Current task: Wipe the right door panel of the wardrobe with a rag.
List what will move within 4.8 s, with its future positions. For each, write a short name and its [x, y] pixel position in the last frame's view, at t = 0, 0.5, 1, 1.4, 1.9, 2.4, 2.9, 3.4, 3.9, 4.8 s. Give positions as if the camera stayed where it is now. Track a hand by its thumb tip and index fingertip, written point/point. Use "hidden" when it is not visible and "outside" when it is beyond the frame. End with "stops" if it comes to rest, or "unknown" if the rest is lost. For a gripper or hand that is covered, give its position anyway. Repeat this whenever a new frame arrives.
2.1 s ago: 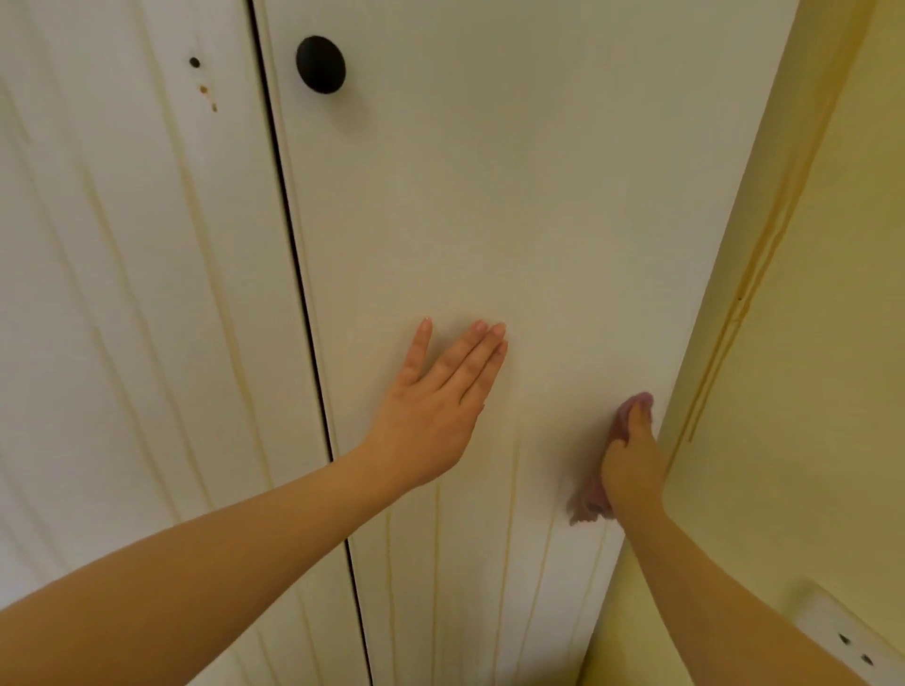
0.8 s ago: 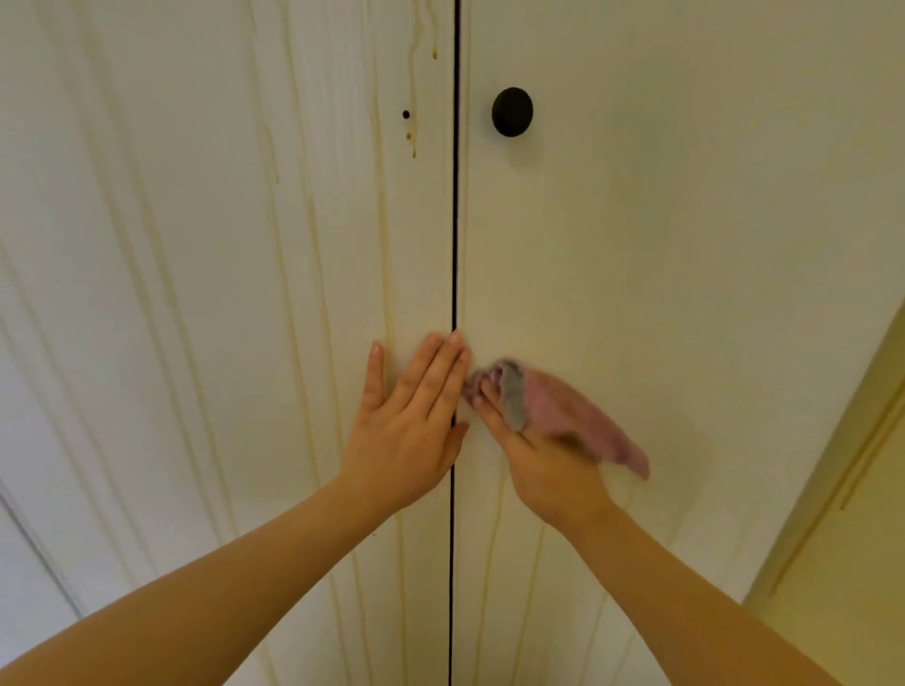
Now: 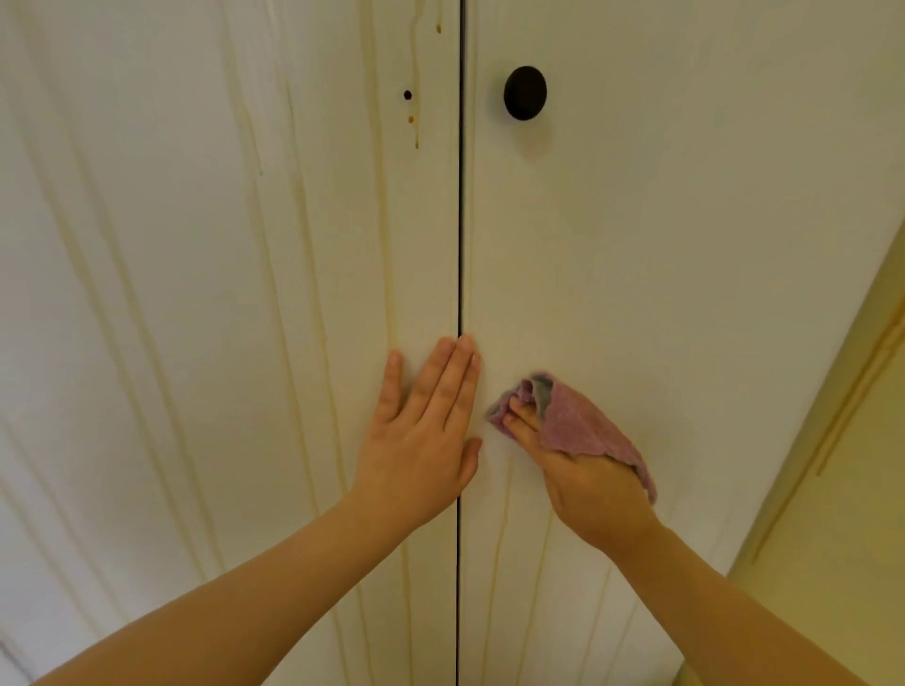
purple and gray rag: [568, 427] [562, 435] [633, 486] [607, 466] [554, 490] [586, 474] [544, 526] [558, 555] [526, 480] [534, 507]
left hand: [470, 424]/[467, 343] [466, 450]/[463, 381] [485, 483]/[480, 423] [486, 485]/[476, 423] [485, 484]/[475, 419] [486, 482]/[476, 420] [489, 481]/[472, 419] [538, 577]/[549, 555] [540, 492]/[543, 463] [540, 528]/[547, 482]
right hand: [547, 441]/[508, 398] [530, 442]/[506, 396] [604, 474]/[599, 446] [583, 440]/[582, 413] [532, 483]/[510, 442] [552, 465]/[531, 414] [520, 531]/[496, 492] [542, 499]/[540, 450] [602, 495]/[603, 440] [665, 552]/[656, 502]

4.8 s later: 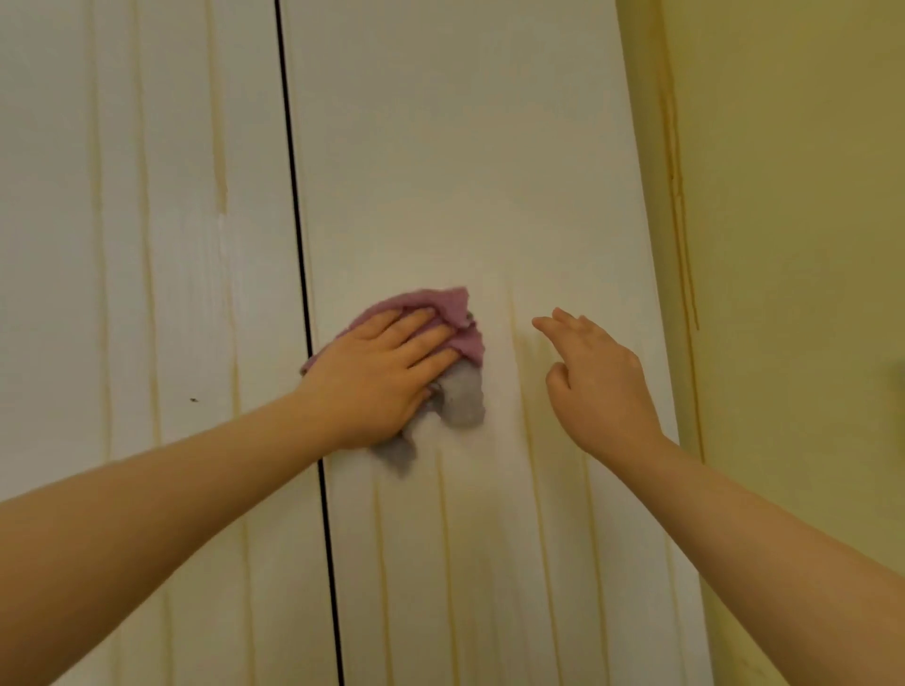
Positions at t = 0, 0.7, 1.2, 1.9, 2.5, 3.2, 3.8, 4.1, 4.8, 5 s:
purple and gray rag: [414, 365] [420, 295] [486, 360] [522, 375] [557, 383] [615, 427] [621, 451] [619, 446] [589, 469] [574, 455]
left hand: [422, 377]/[427, 343] [449, 309]/[451, 254] [520, 378]/[544, 338] [555, 390]/[577, 357] [589, 396]/[610, 349] [644, 442]/[672, 415] [641, 471]/[672, 434] [642, 466]/[670, 426] [606, 487]/[638, 454] [592, 472]/[624, 432]
right hand: [560, 358]/[533, 308] [603, 382]/[584, 324] [616, 375]/[596, 317] [650, 391]/[632, 336] [700, 400]/[682, 347] [692, 426]/[685, 374] [720, 436]/[703, 406] [768, 454]/[756, 396] [714, 460]/[687, 403] [702, 476]/[678, 416]

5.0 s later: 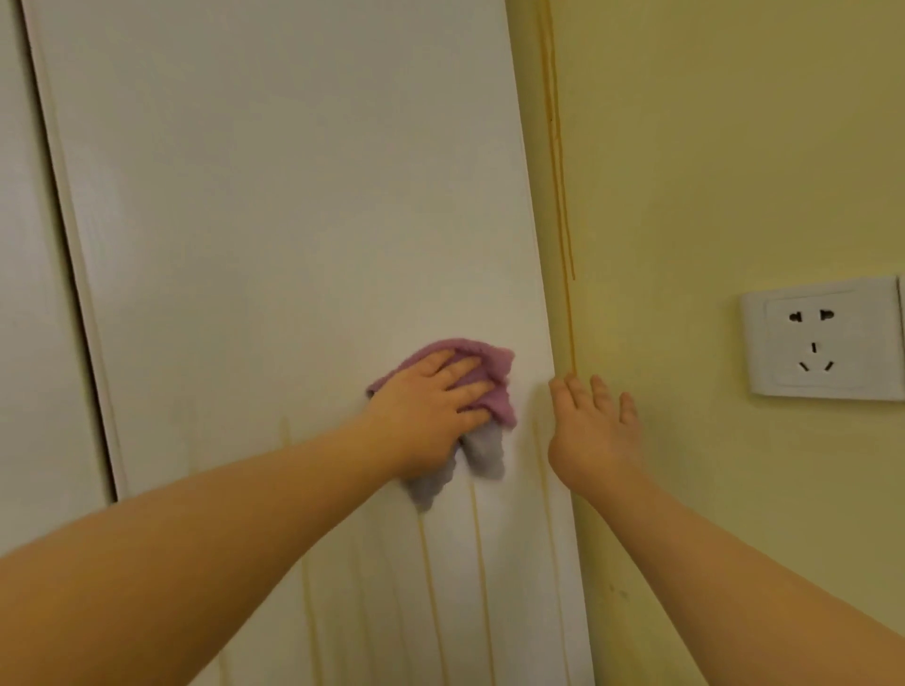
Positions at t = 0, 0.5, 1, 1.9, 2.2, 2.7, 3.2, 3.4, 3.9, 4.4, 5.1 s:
purple and gray rag: [452, 410] [387, 369] [354, 387] [219, 352] [212, 370] [248, 409] [278, 491] [260, 440] [277, 549] [262, 472] [327, 513]
left hand: [470, 426]/[503, 383] [388, 423]/[393, 390] [324, 424]/[343, 401] [197, 402]/[226, 343] [197, 408]/[225, 349] [237, 436]/[252, 374] [280, 523]/[298, 448] [270, 484]/[273, 415] [265, 581]/[291, 513] [241, 500]/[263, 436] [302, 550]/[325, 498]
right hand: [574, 421]/[555, 364] [534, 411]/[511, 354] [507, 411]/[478, 342] [361, 383]/[342, 313] [364, 392]/[341, 314] [372, 401]/[343, 320] [416, 443]/[403, 362] [426, 459]/[414, 379] [431, 477]/[417, 400] [460, 504]/[448, 427] [487, 509]/[471, 432]

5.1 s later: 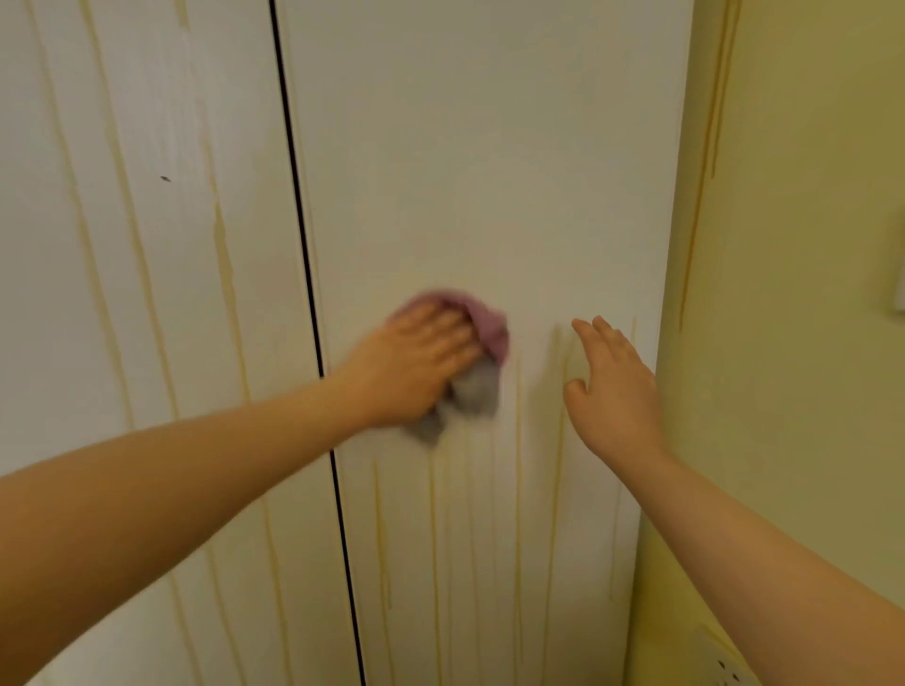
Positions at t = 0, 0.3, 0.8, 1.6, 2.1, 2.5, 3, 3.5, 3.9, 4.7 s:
purple and gray rag: [447, 358] [482, 377] [462, 367] [505, 407] [508, 404] [545, 452] [596, 388] [615, 335] [618, 346] [605, 401]
left hand: [429, 378]/[444, 348] [481, 392]/[509, 356] [440, 387]/[450, 354] [508, 415]/[532, 387] [500, 427]/[507, 390] [548, 477]/[585, 439] [606, 398]/[637, 364] [629, 357]/[638, 323] [636, 361]/[662, 323] [614, 429]/[643, 384]
right hand: [583, 375]/[579, 311] [591, 391]/[587, 328] [568, 389]/[560, 326] [627, 426]/[624, 363] [632, 453]/[641, 390] [644, 458]/[651, 395] [666, 440]/[678, 382] [661, 450]/[674, 393] [664, 449]/[676, 392] [661, 457]/[671, 402]

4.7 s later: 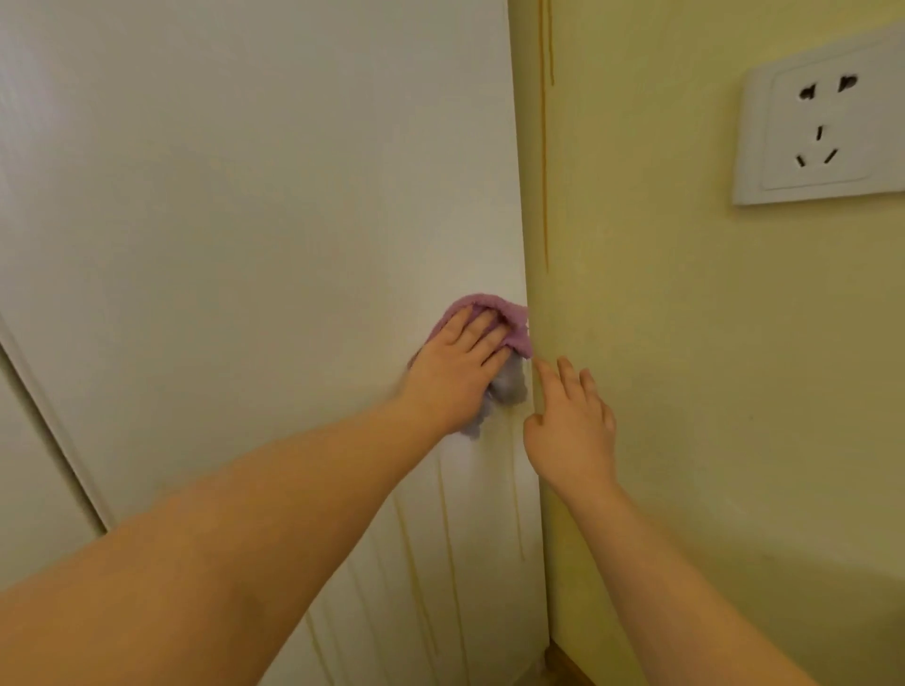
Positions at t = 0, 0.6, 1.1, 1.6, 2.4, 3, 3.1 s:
purple and gray rag: [478, 356] [470, 379] [493, 428] [466, 436] [390, 447] [385, 468] [357, 478]
left hand: [490, 385]/[515, 331] [480, 382]/[501, 352] [505, 455]/[529, 413] [442, 503]/[476, 425] [375, 485]/[386, 443] [361, 513]/[372, 463] [338, 511]/[353, 461]
right hand: [538, 407]/[543, 346] [538, 413]/[539, 353] [547, 425]/[562, 378] [556, 435]/[561, 382] [498, 455]/[484, 390] [517, 467]/[500, 400] [523, 462]/[508, 396]

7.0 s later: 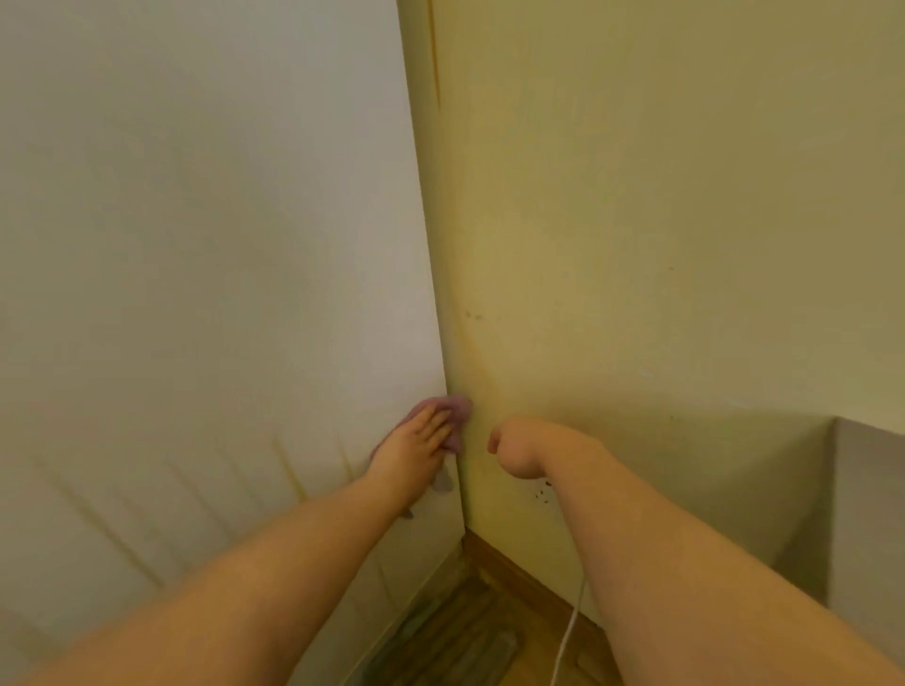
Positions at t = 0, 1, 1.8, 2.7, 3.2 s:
purple and gray rag: [427, 443] [259, 339] outside outside outside
left hand: [450, 465]/[470, 439] [235, 371]/[255, 340] outside outside outside/[19, 532]
right hand: [510, 443]/[495, 437] [432, 377]/[410, 321] [244, 329]/[198, 236] [248, 383]/[211, 288] [240, 405]/[200, 313]

